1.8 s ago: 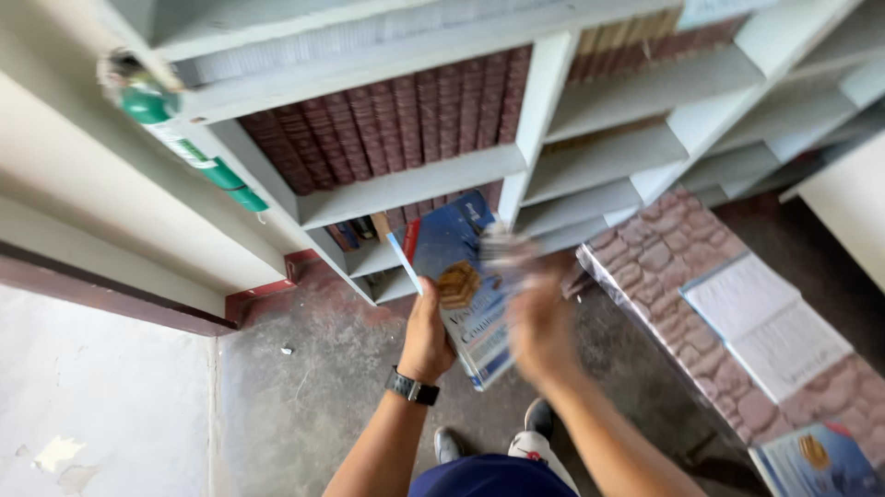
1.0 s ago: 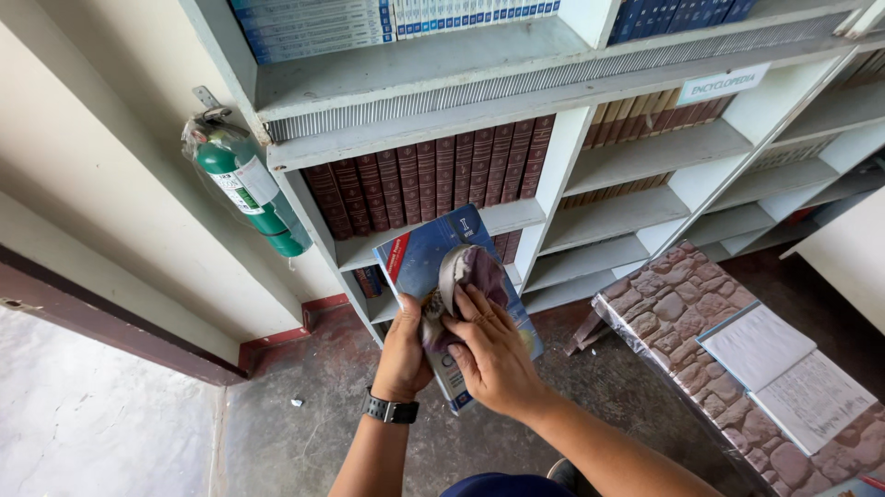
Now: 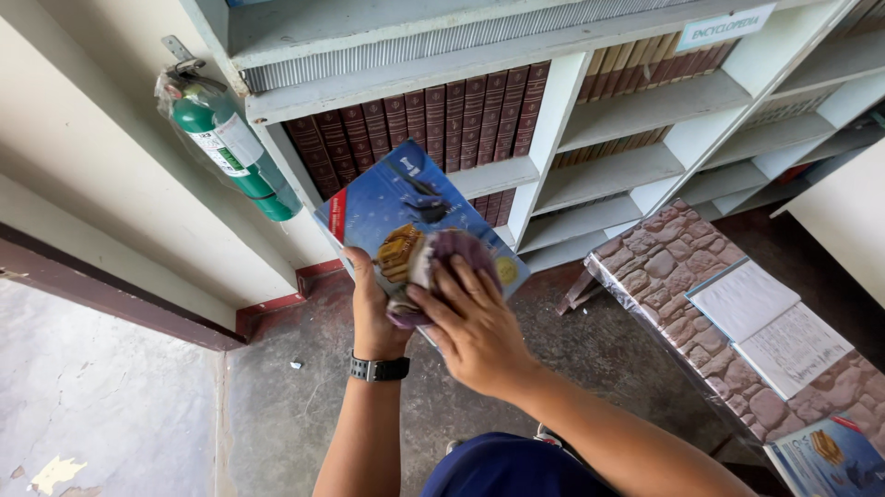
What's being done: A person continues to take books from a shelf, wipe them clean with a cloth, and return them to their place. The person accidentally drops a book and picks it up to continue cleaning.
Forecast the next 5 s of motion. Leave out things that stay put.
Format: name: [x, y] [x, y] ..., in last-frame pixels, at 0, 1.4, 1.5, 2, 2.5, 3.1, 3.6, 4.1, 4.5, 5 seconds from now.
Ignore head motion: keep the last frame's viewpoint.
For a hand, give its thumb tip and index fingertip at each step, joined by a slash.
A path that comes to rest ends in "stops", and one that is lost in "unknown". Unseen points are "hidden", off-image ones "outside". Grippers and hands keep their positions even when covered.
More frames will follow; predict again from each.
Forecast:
blue Ventures in Communication textbook: [415, 242] [440, 299] [449, 296] [422, 277] [441, 287] [415, 298] [444, 297] [411, 287] [478, 330] [470, 346]
patterned purple-gray cleaning cloth: [445, 273] [516, 286] [524, 288] [436, 302] [414, 295] [442, 251] [429, 261] [451, 312] [523, 260] [523, 218]
left hand: [349, 251]/[413, 231] [368, 272]/[417, 260] [381, 270]/[417, 260] [392, 273]/[434, 281] [412, 290]/[444, 284] [413, 294]/[445, 287] [399, 304]/[434, 297] [414, 290]/[448, 283] [433, 293]/[453, 288] [460, 355]/[463, 341]
right hand: [429, 334]/[413, 294] [505, 310]/[500, 315] [491, 310]/[493, 317] [429, 350]/[439, 361] [409, 358]/[385, 307] [435, 306]/[431, 252] [425, 323]/[410, 275] [448, 381]/[429, 331] [509, 276]/[531, 242] [529, 249]/[524, 228]

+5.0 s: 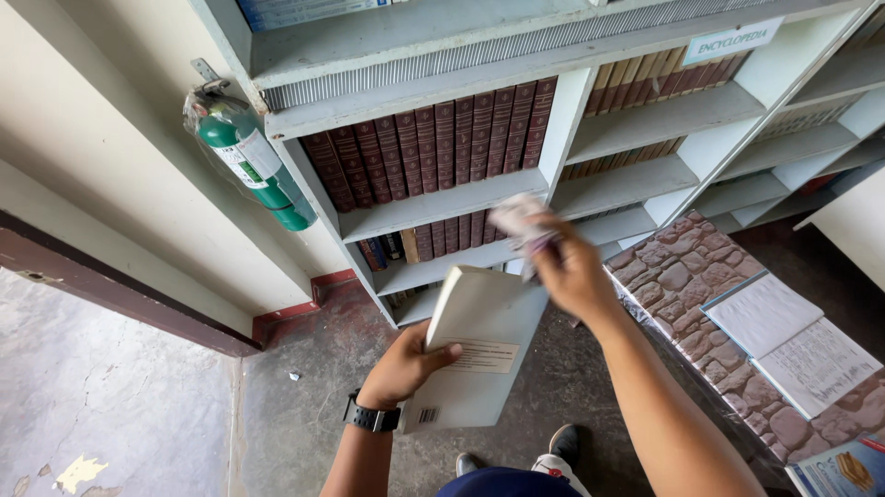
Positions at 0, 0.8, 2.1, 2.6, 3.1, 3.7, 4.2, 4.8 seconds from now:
blue Ventures in Communication textbook: [473, 352] [441, 308] [423, 249] [461, 165] [473, 151] outside outside outside
patterned purple-gray cleaning cloth: [523, 226] [493, 279] hidden hidden hidden outside outside outside
left hand: [463, 361]/[466, 347] [397, 296]/[434, 289] [406, 269]/[451, 266] [440, 200]/[456, 174] [423, 182]/[443, 164] outside outside outside
right hand: [529, 257]/[524, 235] [498, 295]/[490, 254] [507, 262]/[458, 240] [548, 157]/[520, 147] [535, 140]/[522, 124] outside outside outside

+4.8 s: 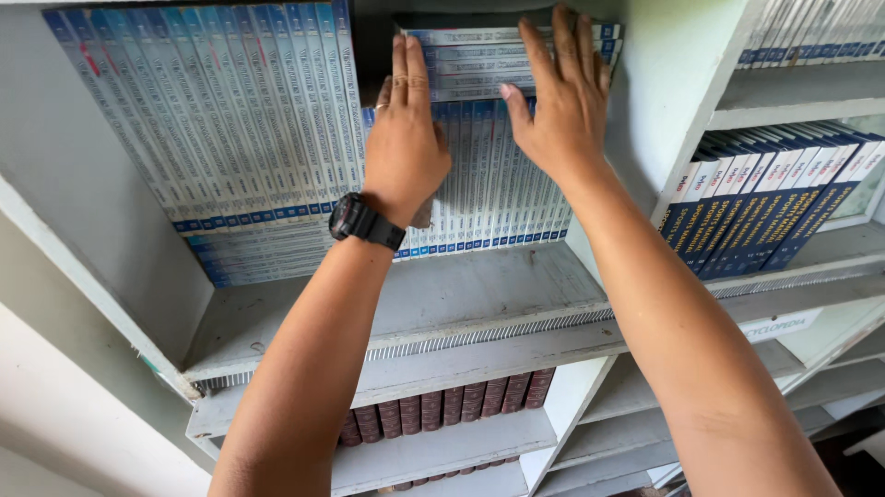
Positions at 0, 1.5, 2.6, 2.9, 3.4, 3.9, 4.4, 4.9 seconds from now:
patterned purple-gray cleaning cloth: [423, 210] outside outside outside outside outside outside outside
left hand: [431, 130]/[415, 43] outside outside outside outside outside outside outside
right hand: [508, 93]/[527, 28] outside outside outside outside outside outside outside

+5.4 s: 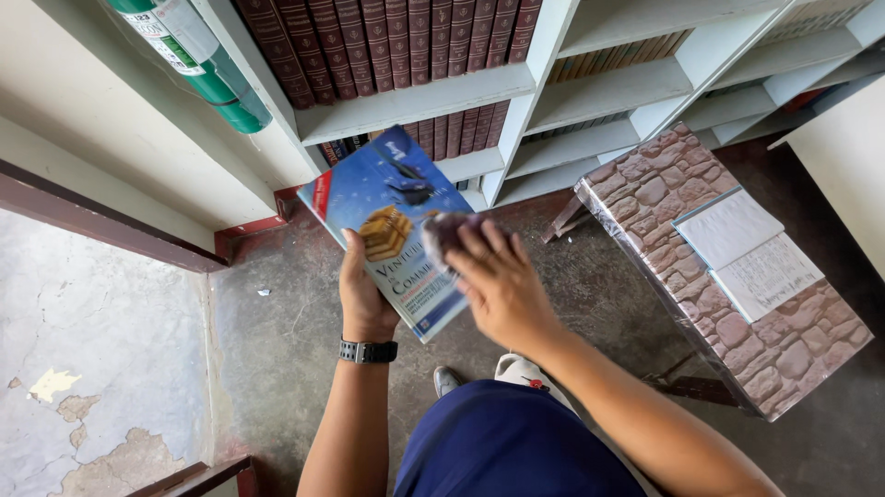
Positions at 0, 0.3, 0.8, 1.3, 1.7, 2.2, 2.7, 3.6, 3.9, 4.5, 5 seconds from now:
blue Ventures in Communication textbook: [398, 231] [481, 278] [467, 261] [486, 282] [473, 275] [434, 227] [423, 201] [481, 243] [500, 228] [395, 155] [480, 197]
patterned purple-gray cleaning cloth: [454, 237] [470, 152] [432, 194] [504, 165] [553, 248] [538, 277] [501, 292] [569, 205] [575, 187] [530, 259] [548, 252]
left hand: [350, 235]/[397, 218] [433, 257]/[465, 253] [389, 249]/[435, 239] [468, 264]/[469, 270] [446, 257]/[451, 257] [383, 237]/[403, 223] [366, 232]/[383, 213] [454, 226]/[448, 233] [458, 208]/[458, 220] [320, 177]/[333, 177] [423, 170]/[411, 169]
right hand: [458, 287]/[439, 255] [485, 197]/[475, 164] [427, 260]/[418, 213] [499, 222]/[489, 183] [551, 196]/[521, 199] [516, 270]/[513, 257] [523, 247]/[530, 230] [557, 219]/[561, 196] [558, 203]/[573, 168] [525, 263]/[540, 236] [520, 246]/[524, 197]

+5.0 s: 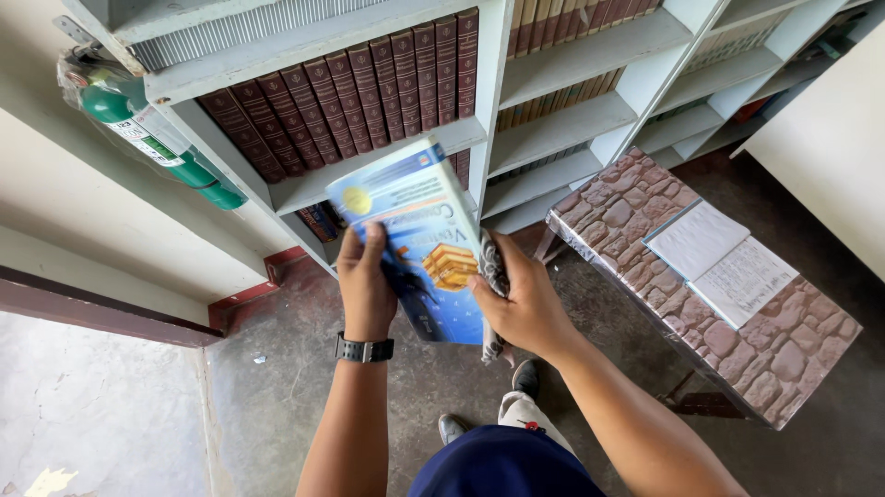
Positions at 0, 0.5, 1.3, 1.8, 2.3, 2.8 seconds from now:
blue Ventures in Communication textbook: [422, 246] [420, 237] [423, 285] [410, 287] [385, 266] [416, 305]
patterned purple-gray cleaning cloth: [492, 287] [398, 304] [433, 197] [422, 197] [357, 319] [425, 222]
left hand: [375, 226]/[366, 226] [362, 256]/[408, 237] [355, 267]/[424, 263] [339, 272]/[410, 260] [294, 275]/[364, 246] [381, 287]/[402, 278]
right hand: [467, 285]/[464, 240] [409, 354]/[399, 291] [423, 250]/[426, 197] [404, 249]/[416, 196] [364, 369]/[349, 309] [417, 258]/[422, 218]

